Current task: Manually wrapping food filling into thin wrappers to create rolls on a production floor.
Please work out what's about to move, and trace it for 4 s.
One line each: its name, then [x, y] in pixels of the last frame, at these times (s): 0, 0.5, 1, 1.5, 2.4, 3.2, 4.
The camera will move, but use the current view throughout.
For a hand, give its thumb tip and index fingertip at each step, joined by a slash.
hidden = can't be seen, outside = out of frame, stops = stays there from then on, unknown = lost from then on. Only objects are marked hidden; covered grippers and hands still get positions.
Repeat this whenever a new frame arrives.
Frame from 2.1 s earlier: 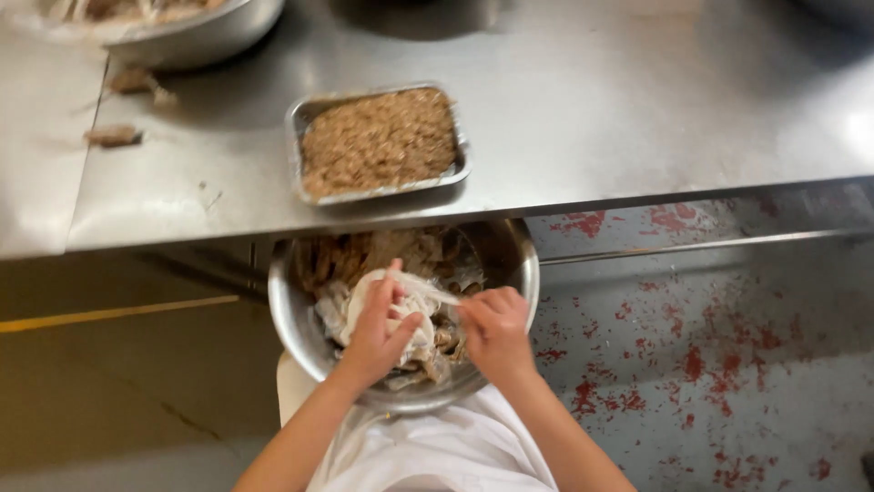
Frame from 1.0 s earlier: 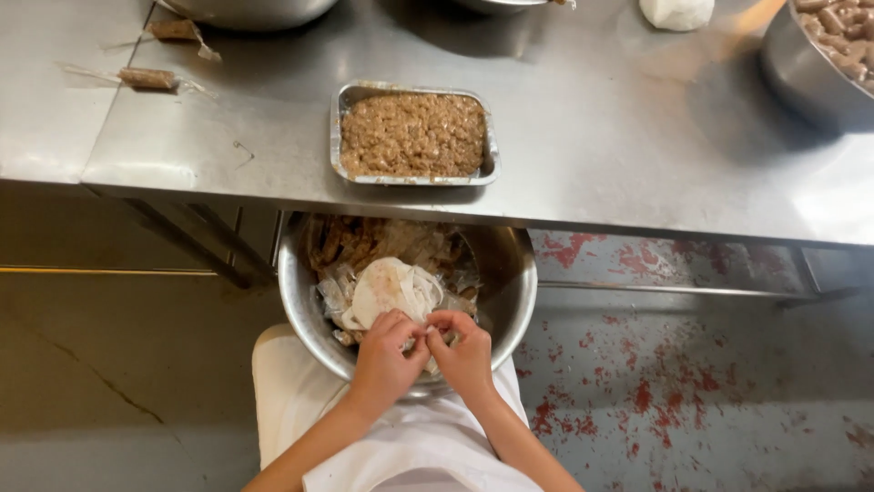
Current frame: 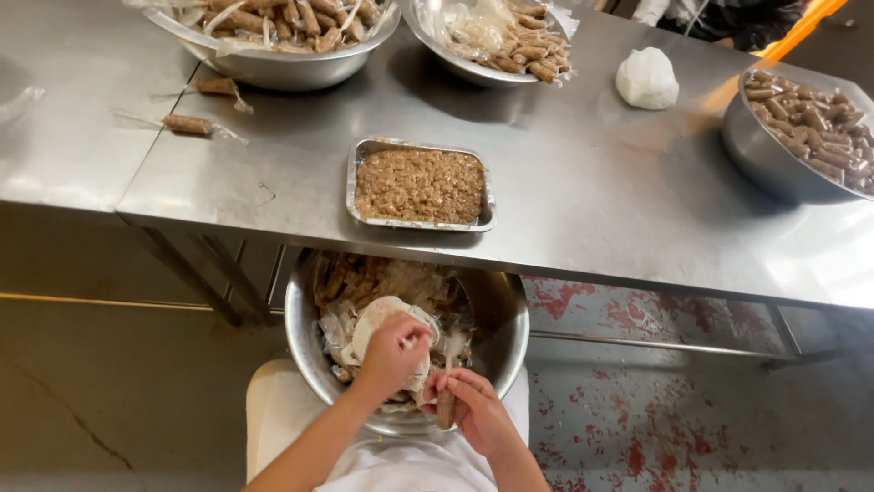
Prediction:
white cloth: [382, 323] [398, 349] [389, 352] stops
meat roll in clear wrapper: [445, 403] [444, 371] [445, 359] hidden hidden hidden hidden
meat roll in clear wrapper: hidden hidden hidden hidden [459, 346] [454, 372] [569, 372]
left hand: [429, 347]/[427, 343] [438, 360]/[441, 368] [453, 370]/[447, 332] [413, 292]/[414, 256] [452, 324]/[456, 322] [418, 312]/[426, 295] [451, 246]/[456, 229]
right hand: [449, 378]/[441, 388] [447, 380]/[448, 393] [462, 361]/[452, 354] [452, 306]/[453, 294] [454, 374]/[447, 350] [453, 363]/[448, 379] [565, 365]/[555, 374]

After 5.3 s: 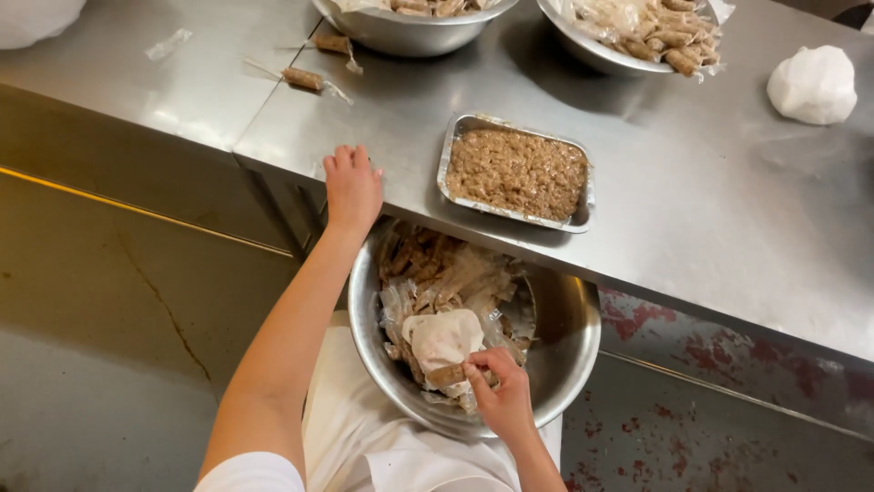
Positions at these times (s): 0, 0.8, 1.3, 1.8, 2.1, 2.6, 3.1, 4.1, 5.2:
white cloth: [444, 342] [444, 342] [444, 342] [444, 342] [444, 342] [444, 342] [444, 342] [469, 351] [464, 348]
meat roll in clear wrapper: [447, 374] [474, 365] [495, 343] [506, 346] [489, 349] [498, 355] [478, 370] [476, 358] hidden
left hand: [380, 172]/[368, 157] [393, 177]/[395, 185] [429, 231]/[429, 231] [514, 333]/[527, 327] [438, 198]/[445, 197] [499, 355]/[500, 350] [475, 370]/[478, 366] [476, 342]/[479, 348] [476, 321]/[484, 304]
right hand: [467, 366]/[464, 365] [491, 361]/[490, 359] [525, 337]/[520, 334] [513, 339]/[510, 339] [510, 344]/[506, 342] [499, 355]/[498, 349] [482, 370]/[490, 362] [476, 359]/[471, 359] [508, 298]/[508, 292]

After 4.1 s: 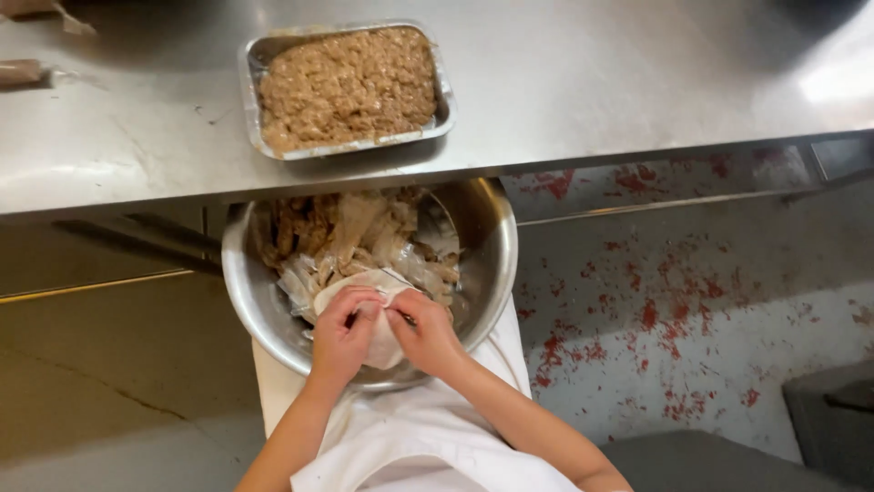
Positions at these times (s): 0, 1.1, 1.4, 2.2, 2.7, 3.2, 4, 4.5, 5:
white cloth: [371, 312] [363, 312] [363, 312] [363, 312] [325, 292] [336, 294] [319, 296] stops
meat roll in clear wrapper: hidden hidden [394, 246] [404, 313] [409, 315] [424, 301] [446, 267] [392, 303] [399, 306]
left hand: [376, 298]/[382, 302] [373, 273]/[374, 251] [391, 248]/[385, 224] [349, 223]/[360, 230] [403, 298]/[409, 274] [412, 302]/[414, 292] [384, 254]/[379, 214] [381, 271]/[392, 281] [393, 299]/[396, 297]
right hand: [389, 311]/[385, 312] [414, 224]/[412, 217] [400, 228]/[392, 236] [403, 289]/[396, 298] [401, 300]/[391, 299] [422, 298]/[417, 308] [448, 267]/[449, 273] [404, 274]/[400, 276] [406, 294]/[402, 293]

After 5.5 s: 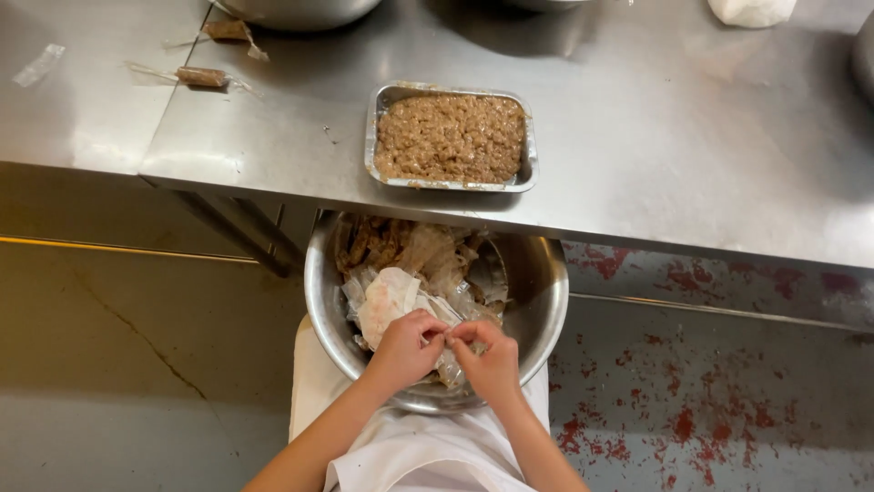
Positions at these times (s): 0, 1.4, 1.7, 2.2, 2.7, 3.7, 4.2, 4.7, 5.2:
white cloth: [392, 301] [431, 313] [410, 302] stops
meat roll in clear wrapper: [447, 347] [428, 324] [456, 286] hidden hidden hidden hidden hidden hidden
meat roll in clear wrapper: hidden hidden hidden hidden [500, 296] [463, 330] [461, 324] [436, 322] [463, 341]
left hand: [442, 338]/[451, 334] [417, 301]/[421, 305] [446, 316]/[437, 274] [447, 270]/[461, 258] [487, 271]/[492, 267] [414, 253]/[410, 237] [464, 298]/[471, 320] [402, 248]/[409, 266] [349, 181]/[347, 160]
right hand: [451, 341]/[451, 334] [437, 336]/[428, 337] [467, 283]/[459, 270] [463, 250]/[463, 245] [512, 307]/[511, 291] [467, 313]/[454, 328] [457, 311]/[439, 310] [446, 321]/[437, 339] [461, 332]/[452, 342]

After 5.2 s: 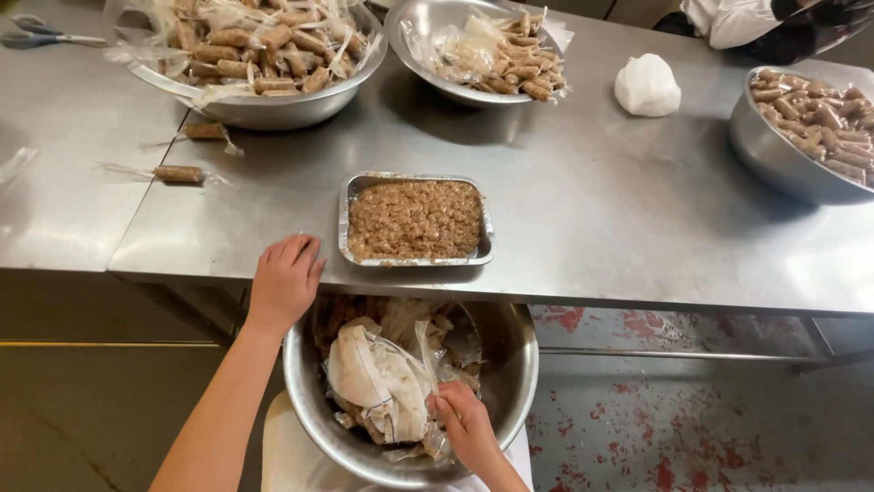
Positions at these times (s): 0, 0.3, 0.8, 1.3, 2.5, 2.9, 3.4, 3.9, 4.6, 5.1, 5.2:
white cloth: [378, 380] [378, 380] [378, 380] [378, 380] [378, 380] [378, 380] [378, 380] [378, 380] [378, 380] [430, 352] [434, 357]
meat roll in clear wrapper: [438, 407] [434, 410] [460, 365] [449, 380] [518, 393] [439, 368] [440, 405] [429, 416] [444, 424] [418, 406] [410, 423]
left hand: [322, 260]/[319, 241] [304, 284]/[313, 266] [438, 347]/[441, 347] [401, 320]/[407, 319] [431, 319]/[437, 275] [453, 397]/[462, 410] [434, 402]/[438, 393] [425, 411]/[426, 409] [415, 384]/[415, 373] [408, 386]/[412, 400] [393, 380]/[397, 396]
right hand: [436, 398]/[428, 410] [428, 402]/[421, 411] [479, 341]/[467, 349] [467, 350]/[457, 361] [513, 393]/[507, 401] [454, 373]/[454, 369] [444, 392]/[439, 392] [430, 409]/[434, 406] [447, 396]/[435, 398] [413, 413]/[409, 411] [409, 419]/[403, 422]

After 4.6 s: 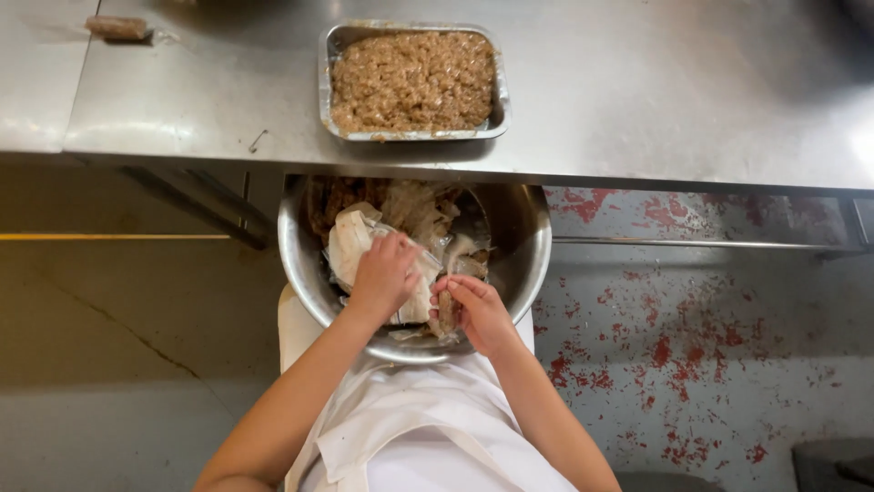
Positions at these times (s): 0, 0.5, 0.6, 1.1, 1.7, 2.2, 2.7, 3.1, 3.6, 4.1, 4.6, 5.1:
white cloth: [362, 257] [406, 237] [410, 243] [407, 265] [407, 265] [407, 265] [386, 245] [372, 259] stops
meat roll in clear wrapper: [447, 309] [418, 292] [411, 308] hidden hidden hidden hidden hidden hidden hidden hidden hidden
meat roll in clear wrapper: hidden hidden hidden hidden [467, 257] [443, 304] [443, 285] [557, 290] [470, 271] [414, 292] [410, 295] [428, 268]
left hand: [417, 270]/[417, 260] [406, 272]/[411, 286] [390, 266]/[395, 282] [408, 252]/[418, 229] [465, 229]/[467, 228] [420, 213]/[420, 212] [430, 278]/[434, 267] [467, 201]/[463, 188] [461, 267]/[458, 235] [407, 252]/[415, 263] [261, 168]/[266, 137] [357, 211]/[376, 208]
right hand: [450, 282]/[437, 285] [414, 299]/[409, 297] [409, 305]/[404, 308] [462, 222]/[464, 204] [483, 215]/[467, 213] [452, 282]/[442, 290] [440, 279]/[436, 286] [555, 275]/[540, 288] [468, 263]/[468, 268] [421, 283]/[421, 278] [430, 283]/[428, 288] [458, 256]/[454, 258]

